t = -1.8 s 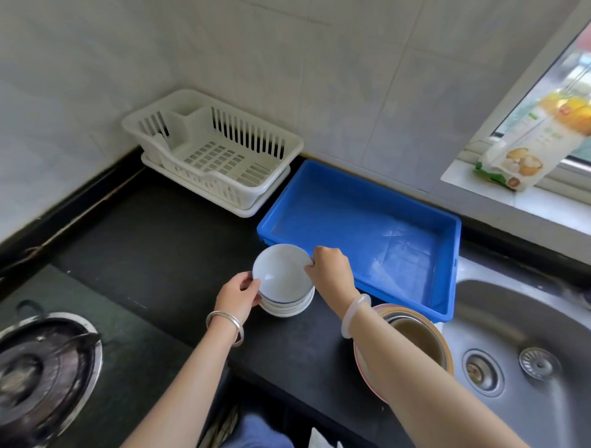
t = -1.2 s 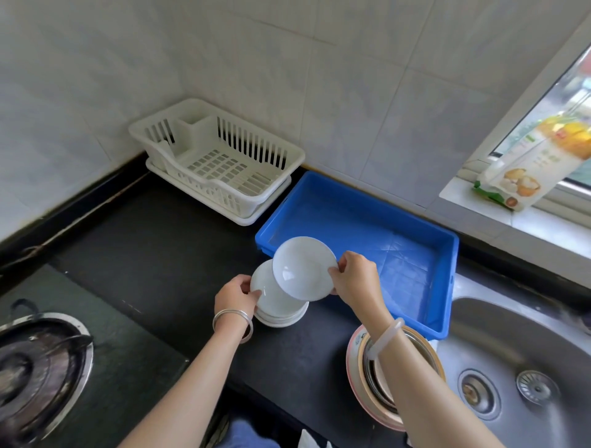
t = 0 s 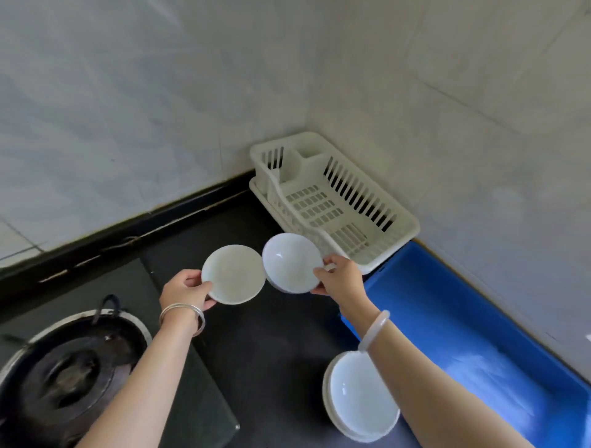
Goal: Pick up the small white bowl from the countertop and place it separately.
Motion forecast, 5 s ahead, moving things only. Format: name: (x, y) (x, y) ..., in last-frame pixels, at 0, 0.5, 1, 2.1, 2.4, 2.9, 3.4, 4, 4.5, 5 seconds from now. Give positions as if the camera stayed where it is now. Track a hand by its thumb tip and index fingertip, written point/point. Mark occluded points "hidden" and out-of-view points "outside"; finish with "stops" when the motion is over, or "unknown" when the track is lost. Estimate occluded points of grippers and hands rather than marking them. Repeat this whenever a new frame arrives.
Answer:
small white bowl: (293, 263) (248, 225) (242, 221) (231, 200) stops
small white bowl: (234, 274) (194, 237) (194, 233) (191, 220) stops
small white bowl: (362, 393) (362, 393) (362, 393) (362, 393) (362, 393) (362, 393) (359, 389) (382, 388) (412, 394) (381, 328)
small white bowl: hidden hidden hidden hidden hidden hidden hidden (340, 395) (357, 393) (310, 326)
left hand: (211, 286)/(206, 274) (176, 249)/(170, 240) (177, 245)/(170, 237) (181, 234)/(175, 233) (183, 232)/(180, 224) (244, 285)/(246, 279) (332, 379)/(330, 363) (333, 382)/(330, 364) (334, 377)/(336, 363) (279, 326)/(283, 314)
right hand: (316, 268)/(318, 266) (264, 234)/(266, 230) (258, 229)/(260, 227) (245, 211)/(248, 208) (246, 207)/(250, 210) (301, 253)/(292, 255) (387, 389)/(390, 387) (420, 389)/(417, 385) (450, 404)/(446, 401) (411, 334)/(411, 333)

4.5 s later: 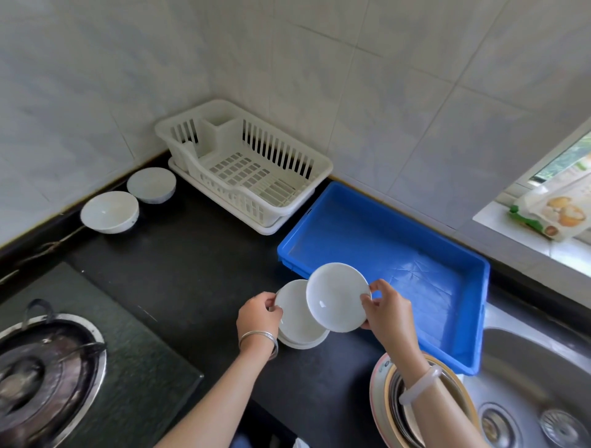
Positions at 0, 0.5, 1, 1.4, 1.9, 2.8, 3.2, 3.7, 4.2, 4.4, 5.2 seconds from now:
small white bowl: (338, 297) (297, 249) (209, 219) (192, 210) (191, 213) (183, 207) stops
small white bowl: (298, 313) (242, 269) (158, 250) (144, 242) (146, 244) (142, 240) stops
white bowl: hidden (304, 318) (304, 318) (304, 318) (304, 318) (304, 318) (304, 318) (304, 318) (304, 318) (300, 314) (310, 273)
left hand: (275, 306)/(276, 296) (214, 277)/(215, 266) (135, 266)/(131, 257) (125, 258)/(119, 251) (129, 261)/(122, 254) (131, 256)/(123, 254) (141, 263)/(134, 261) (232, 289)/(232, 279) (274, 318)/(271, 301) (275, 319)/(270, 305) (239, 307)/(238, 293)
right hand: (368, 294)/(364, 293) (326, 248)/(324, 246) (232, 220)/(233, 215) (214, 213)/(214, 209) (210, 215)/(213, 210) (202, 212)/(206, 208) (203, 209)/(208, 209) (295, 269)/(289, 269) (320, 315)/(331, 308) (331, 311)/(334, 309) (336, 277)/(334, 265)

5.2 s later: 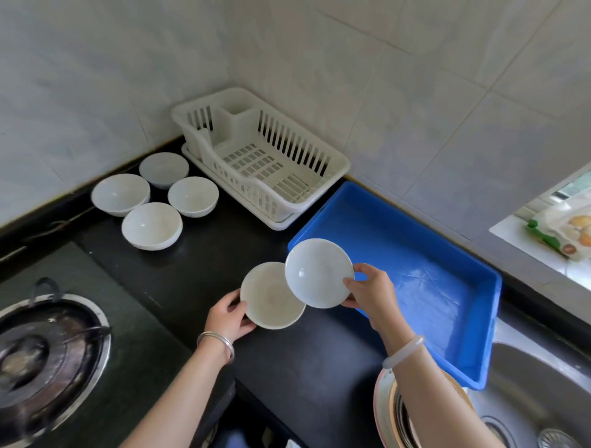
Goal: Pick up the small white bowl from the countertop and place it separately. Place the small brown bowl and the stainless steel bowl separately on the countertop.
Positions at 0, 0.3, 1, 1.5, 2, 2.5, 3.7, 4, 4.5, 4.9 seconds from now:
white bowl: (319, 272) (278, 246) (233, 230) (227, 228) stops
larger white bowl: (272, 296) (208, 269) (181, 264) stops
small brown bowl: (442, 418) (442, 418) (442, 418) (442, 418) (442, 418) (442, 418) (442, 418) (443, 425) (468, 427) (493, 403)
small brown bowl: hidden hidden hidden hidden hidden hidden hidden hidden (417, 414) (420, 380)
left hand: (246, 301)/(246, 287) (182, 285)/(179, 272) (155, 284)/(153, 273) (157, 282)/(156, 278) (158, 284)/(160, 280) (279, 315)/(288, 319) (412, 397)/(414, 384) (411, 396)/(411, 383) (409, 390)/(414, 391) (402, 372)/(404, 373)
right hand: (348, 279)/(347, 267) (301, 251)/(303, 241) (250, 240)/(253, 233) (245, 234)/(248, 230) (244, 232)/(249, 230) (343, 297)/(335, 300) (475, 424)/(479, 420) (475, 418)/(479, 422) (490, 428)/(493, 425) (511, 410)/(515, 404)

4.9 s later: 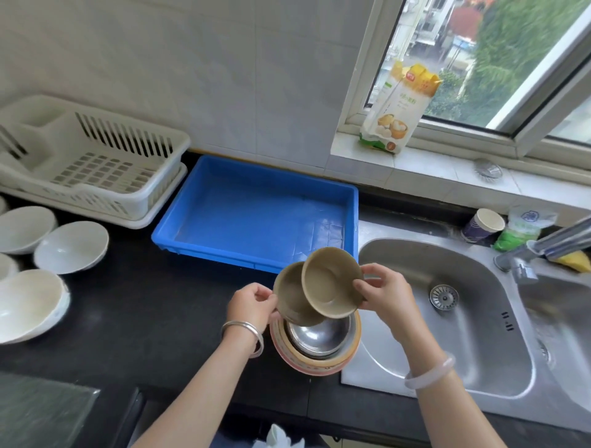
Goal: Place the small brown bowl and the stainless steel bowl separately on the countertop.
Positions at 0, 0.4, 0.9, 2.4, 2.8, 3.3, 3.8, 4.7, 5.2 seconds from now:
small brown bowl: (332, 282) (243, 263) (135, 268) (117, 273) stops
small brown bowl: (294, 296) (196, 293) (96, 325) (81, 331) stops
stainless steel bowl: (320, 334) (320, 334) (320, 334) (320, 334) (320, 334) (323, 316) (339, 309) (270, 282) (182, 285)
stainless steel bowl: hidden hidden hidden hidden hidden hidden (303, 327) (228, 309) (153, 350)
left hand: (275, 296)/(275, 296) (168, 308)/(166, 312) (71, 352)/(68, 355) (106, 326)/(110, 314) (276, 307)/(277, 299) (289, 310)/(289, 298) (289, 305)/(289, 302) (197, 313)/(193, 309) (120, 370)/(115, 368)
right hand: (356, 282)/(353, 275) (269, 262)/(264, 257) (164, 265)/(160, 259) (216, 262)/(212, 269) (332, 301)/(339, 300) (350, 305)/(351, 303) (362, 305)/(360, 300) (300, 275)/(297, 270) (214, 276)/(211, 273)

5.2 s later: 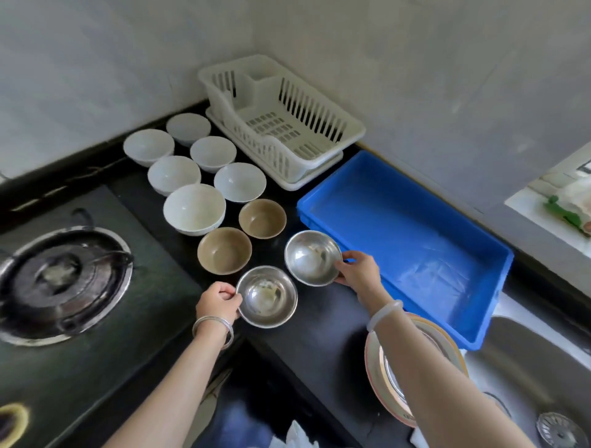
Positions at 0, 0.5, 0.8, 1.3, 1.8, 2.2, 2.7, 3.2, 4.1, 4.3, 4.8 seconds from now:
stainless steel bowl: (313, 258) (298, 253) stops
stainless steel bowl: (424, 362) (424, 362) (424, 362) (424, 362) (424, 362) (424, 362) (441, 373) (472, 375) (495, 366) (465, 331) (358, 281)
larger stainless steel bowl: hidden hidden hidden hidden hidden hidden hidden (405, 372) (424, 346) (397, 332) (321, 335)
left hand: (238, 297)/(237, 293) (234, 293)/(232, 289) (232, 291)/(232, 286) (228, 286)/(227, 281) (334, 300)/(335, 293) (396, 344)/(392, 323) (389, 348)/(391, 326) (392, 348)/(390, 325) (400, 311)/(403, 311) (366, 304)/(367, 300) (291, 322)/(290, 317)
right hand: (336, 263)/(336, 260) (320, 257)/(321, 254) (318, 255)/(321, 251) (332, 253)/(327, 255) (432, 331)/(432, 329) (432, 372)/(457, 367) (460, 380)/(469, 365) (493, 383)/(494, 390) (510, 375)/(508, 365) (484, 332)/(481, 325) (382, 281)/(375, 277)

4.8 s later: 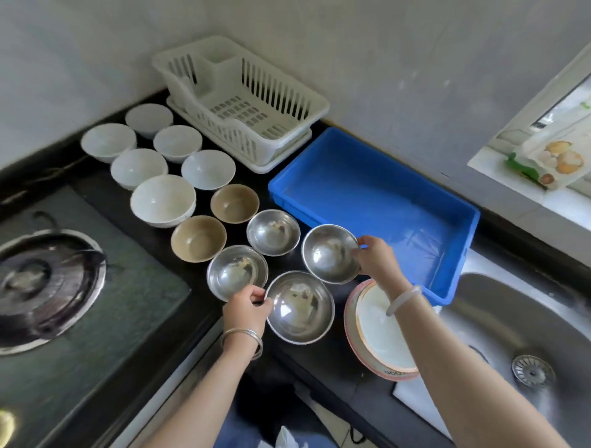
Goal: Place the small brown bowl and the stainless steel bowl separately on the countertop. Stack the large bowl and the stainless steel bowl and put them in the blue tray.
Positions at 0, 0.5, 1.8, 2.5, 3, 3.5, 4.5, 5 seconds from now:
stainless steel bowl: (331, 253) (319, 261) stops
larger stainless steel bowl: (298, 307) (292, 313) (286, 309) stops
large orange-rimmed bowl: (388, 328) (388, 328) (388, 328) (392, 324) (378, 322) (397, 322) (454, 413) (453, 412)
left hand: (270, 299)/(268, 295) (265, 305)/(263, 306) (254, 296)/(254, 288) (361, 310)/(356, 301) (347, 291)/(353, 295) (364, 289)/(378, 290) (427, 371)/(432, 365) (429, 375)/(432, 357)
right hand: (356, 251)/(349, 248) (350, 263)/(344, 265) (368, 262)/(363, 260) (434, 331)/(426, 333) (414, 339)/(413, 337) (437, 351)/(429, 346) outside outside

